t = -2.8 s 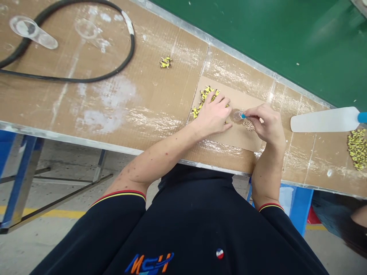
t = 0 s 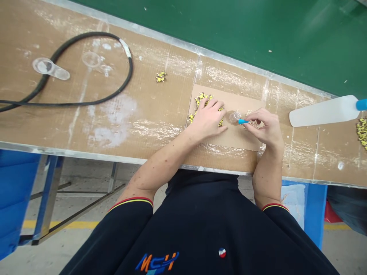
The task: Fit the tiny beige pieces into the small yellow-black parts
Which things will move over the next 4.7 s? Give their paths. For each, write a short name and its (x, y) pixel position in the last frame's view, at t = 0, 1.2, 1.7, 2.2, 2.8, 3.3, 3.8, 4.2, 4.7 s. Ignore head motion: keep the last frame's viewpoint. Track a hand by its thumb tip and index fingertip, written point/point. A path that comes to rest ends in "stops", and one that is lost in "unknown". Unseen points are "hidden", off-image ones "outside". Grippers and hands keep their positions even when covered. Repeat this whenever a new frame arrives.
blue bottle cap: (242, 121) (254, 119) (248, 121) (241, 121) (242, 123) (238, 123) stops
right hand: (243, 123)/(243, 123) (254, 121)/(255, 122) (250, 122)/(250, 121) (243, 123)/(239, 125) (244, 124)/(241, 125) (240, 125)/(237, 126) stops

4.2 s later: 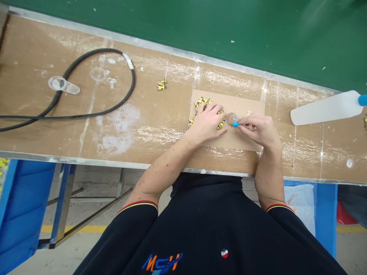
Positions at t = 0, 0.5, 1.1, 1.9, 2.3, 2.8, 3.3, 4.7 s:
blue bottle cap: (236, 125) (236, 124) (236, 125) (279, 94) (267, 91) (262, 92) stops
left hand: (226, 128)/(226, 117) (226, 128)/(226, 117) (226, 128)/(227, 117) (223, 128)/(223, 120) (221, 128)/(223, 120) (220, 127)/(222, 119) (219, 121)/(219, 124) (218, 115)/(219, 118)
right hand: (238, 126)/(236, 127) (238, 126)/(237, 127) (238, 126)/(236, 127) (275, 99)/(278, 99) (265, 94)/(266, 94) (261, 94)/(262, 96) (252, 121)/(251, 120) (257, 122)/(256, 118)

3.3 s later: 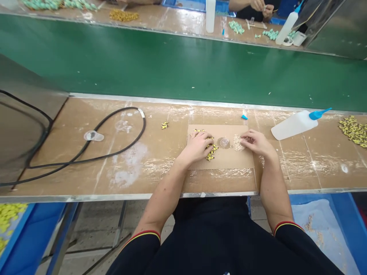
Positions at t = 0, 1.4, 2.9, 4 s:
small yellow-black part: hidden hidden (217, 149) (207, 133)
left hand: (213, 145)/(213, 147) (210, 141)/(211, 143) (229, 148)/(229, 151) (205, 132)/(209, 128)
right hand: (241, 141)/(240, 140) (245, 141)/(244, 138) (229, 150)/(234, 148) (232, 142)/(231, 144)

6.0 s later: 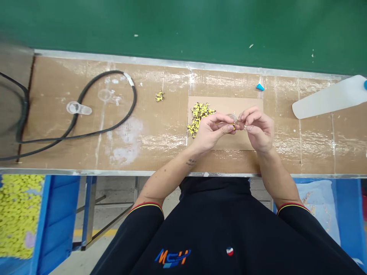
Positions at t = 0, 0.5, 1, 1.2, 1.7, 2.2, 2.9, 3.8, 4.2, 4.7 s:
left hand: (237, 128)/(232, 124) (234, 126)/(231, 117) (236, 125)/(230, 121) (236, 126)/(229, 126) (235, 128)/(228, 122) (239, 130)/(236, 125) (238, 130)/(237, 128) (231, 131)/(237, 133) (235, 130)/(237, 129) (235, 134)/(233, 129)
right hand: (245, 127)/(245, 128) (244, 130)/(244, 130) (244, 129)/(245, 129) (242, 129)/(243, 129) (243, 126)/(244, 126) (237, 129)/(239, 129) (235, 128)/(238, 131) (229, 133)/(234, 134) (234, 130)/(236, 129) (233, 137)/(239, 135)

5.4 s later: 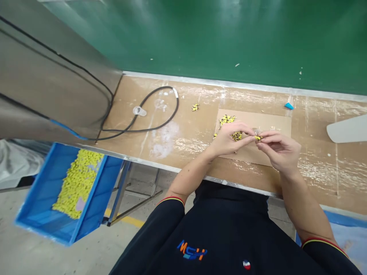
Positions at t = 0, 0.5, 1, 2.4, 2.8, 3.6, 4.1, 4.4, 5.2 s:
small yellow-black part: (258, 139) (186, 104) (205, 101) stops
tiny beige piece: hidden hidden hidden (268, 144) (263, 147) (261, 149) (261, 147) (263, 145) (262, 134)
left hand: (255, 137)/(253, 136) (196, 104)/(196, 102) (229, 125)/(232, 126) (264, 148)/(265, 145) (263, 148)/(260, 149) (265, 152)/(258, 151) (263, 147)/(259, 149) (261, 148)/(262, 149) (241, 130)/(234, 126)
right hand: (257, 145)/(261, 143) (301, 128)/(306, 126) (272, 138)/(269, 137) (266, 146)/(275, 138) (258, 151)/(264, 142) (258, 151)/(259, 150) (258, 149)/(259, 147) (261, 146)/(261, 147) (264, 135)/(262, 136)

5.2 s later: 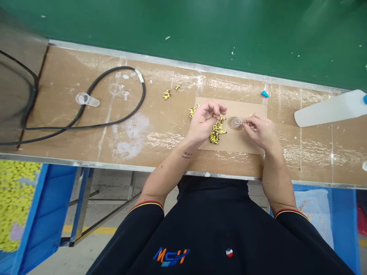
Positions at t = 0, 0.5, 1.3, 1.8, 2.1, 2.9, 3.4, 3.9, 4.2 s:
small yellow-black part: (218, 116) (219, 116) (220, 117) (220, 111) (221, 112) (235, 124) (241, 132) stops
tiny beige piece: (241, 123) (240, 124) (240, 124) (240, 124) (240, 123) (249, 128) (246, 132) (243, 133) (242, 132)
left hand: (221, 120)/(213, 116) (229, 115)/(218, 110) (223, 111)/(217, 108) (225, 113)/(217, 106) (224, 114)/(217, 108) (240, 127)/(236, 121) (246, 133)/(241, 129) stops
right hand: (244, 124)/(241, 126) (242, 124)/(241, 126) (242, 125)/(241, 127) (243, 125)/(241, 126) (243, 125)/(240, 126) (249, 127)/(250, 131) (246, 132)/(247, 134) (243, 131)/(243, 134) (241, 131)/(242, 135)

